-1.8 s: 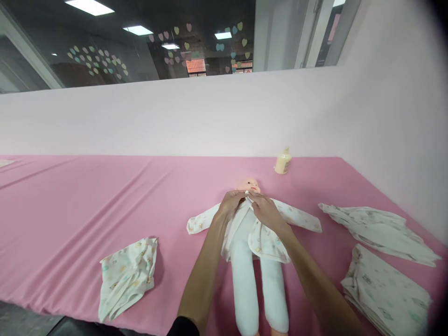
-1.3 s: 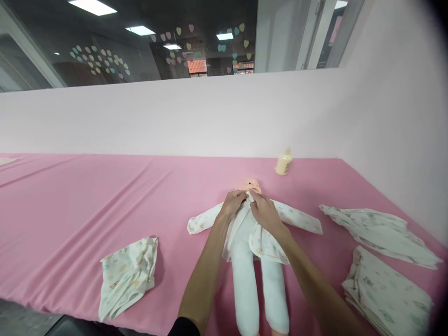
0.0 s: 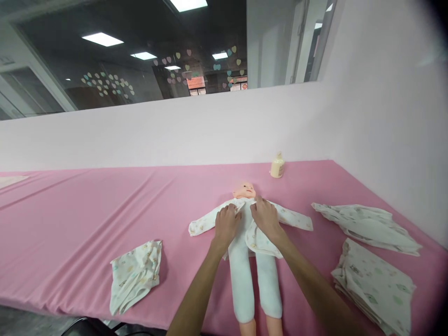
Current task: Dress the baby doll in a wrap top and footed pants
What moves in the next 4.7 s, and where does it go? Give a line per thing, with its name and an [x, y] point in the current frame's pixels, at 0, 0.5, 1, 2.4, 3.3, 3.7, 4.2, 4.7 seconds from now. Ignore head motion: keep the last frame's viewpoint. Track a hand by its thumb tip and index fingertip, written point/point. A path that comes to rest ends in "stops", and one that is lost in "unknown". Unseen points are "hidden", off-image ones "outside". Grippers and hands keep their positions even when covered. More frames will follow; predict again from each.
left hand: [237, 212]/[237, 211] [243, 198]/[244, 202] [245, 199]/[247, 201] [244, 199]/[248, 202] [240, 197]/[243, 200] [240, 197]/[238, 205] stops
right hand: [257, 205]/[255, 204] [252, 196]/[251, 204] [250, 196]/[247, 201] [249, 199]/[244, 203] [242, 204]/[236, 199] [246, 210]/[242, 196] [245, 209]/[241, 200] [245, 210]/[240, 199]

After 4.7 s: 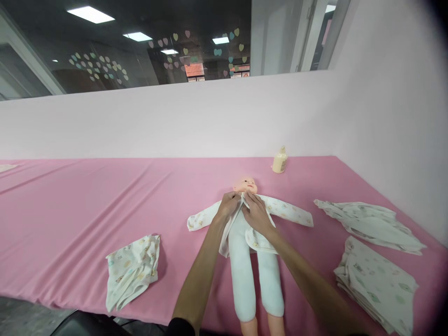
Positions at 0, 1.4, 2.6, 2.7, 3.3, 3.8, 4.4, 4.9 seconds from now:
left hand: [242, 195]/[243, 200] [249, 206]/[253, 212] [242, 201]/[243, 210] [243, 201]/[243, 210] [244, 202]/[243, 211] [246, 204]/[246, 211] stops
right hand: [246, 206]/[242, 195] [256, 204]/[255, 212] [251, 211]/[241, 200] [251, 212]/[240, 201] [251, 210]/[243, 197] [251, 207]/[246, 210] [253, 211]/[243, 202] [254, 212]/[243, 203]

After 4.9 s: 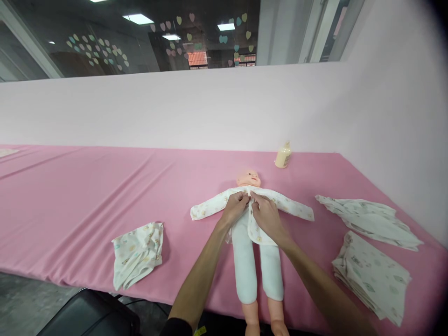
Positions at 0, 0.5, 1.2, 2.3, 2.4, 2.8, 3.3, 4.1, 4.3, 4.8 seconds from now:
left hand: [251, 196]/[249, 203] [250, 196]/[247, 202] [249, 192]/[246, 201] [241, 218]/[242, 222] [239, 219]/[242, 220] [244, 215]/[246, 217] [247, 215]/[252, 217] [251, 217]/[255, 226] stops
right hand: [257, 203]/[247, 194] [257, 202]/[250, 198] [255, 201]/[247, 195] [254, 222]/[251, 217] [253, 222]/[251, 218] [256, 222]/[254, 219] [260, 217]/[258, 226] [259, 224]/[251, 211] stops

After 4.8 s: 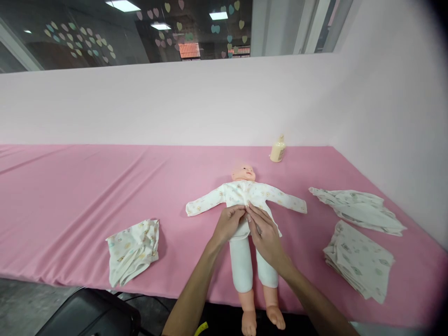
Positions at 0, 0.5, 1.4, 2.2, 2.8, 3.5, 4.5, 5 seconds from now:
left hand: [244, 210]/[249, 218] [244, 206]/[243, 216] [246, 208]/[247, 217] [247, 210]/[249, 219] [248, 214]/[251, 220] [249, 209]/[251, 219] [252, 224]/[249, 223] [252, 234]/[251, 228]
right hand: [251, 220]/[243, 206] [250, 223]/[242, 208] [253, 208]/[249, 208] [255, 211]/[252, 210] [254, 213]/[252, 213] [258, 212]/[252, 214] [254, 226]/[253, 213] [268, 223]/[266, 213]

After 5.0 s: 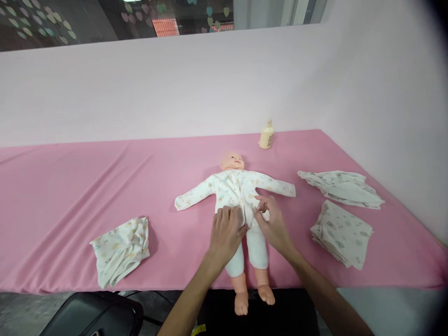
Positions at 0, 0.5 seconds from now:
left hand: [242, 223]/[240, 216] [224, 231]/[222, 221]
right hand: [256, 210]/[254, 201] [251, 228]/[247, 216]

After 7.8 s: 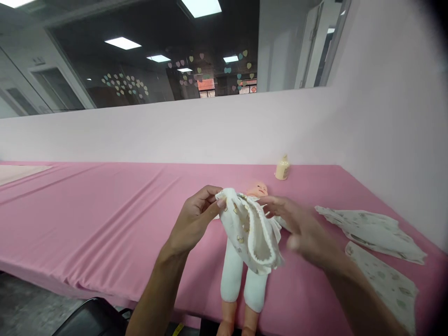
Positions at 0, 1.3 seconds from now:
white printed baby pants: [249, 231] [267, 205]
left hand: [224, 201]/[228, 200] [234, 151]/[222, 145]
right hand: [271, 231]/[258, 204] [330, 160]/[322, 153]

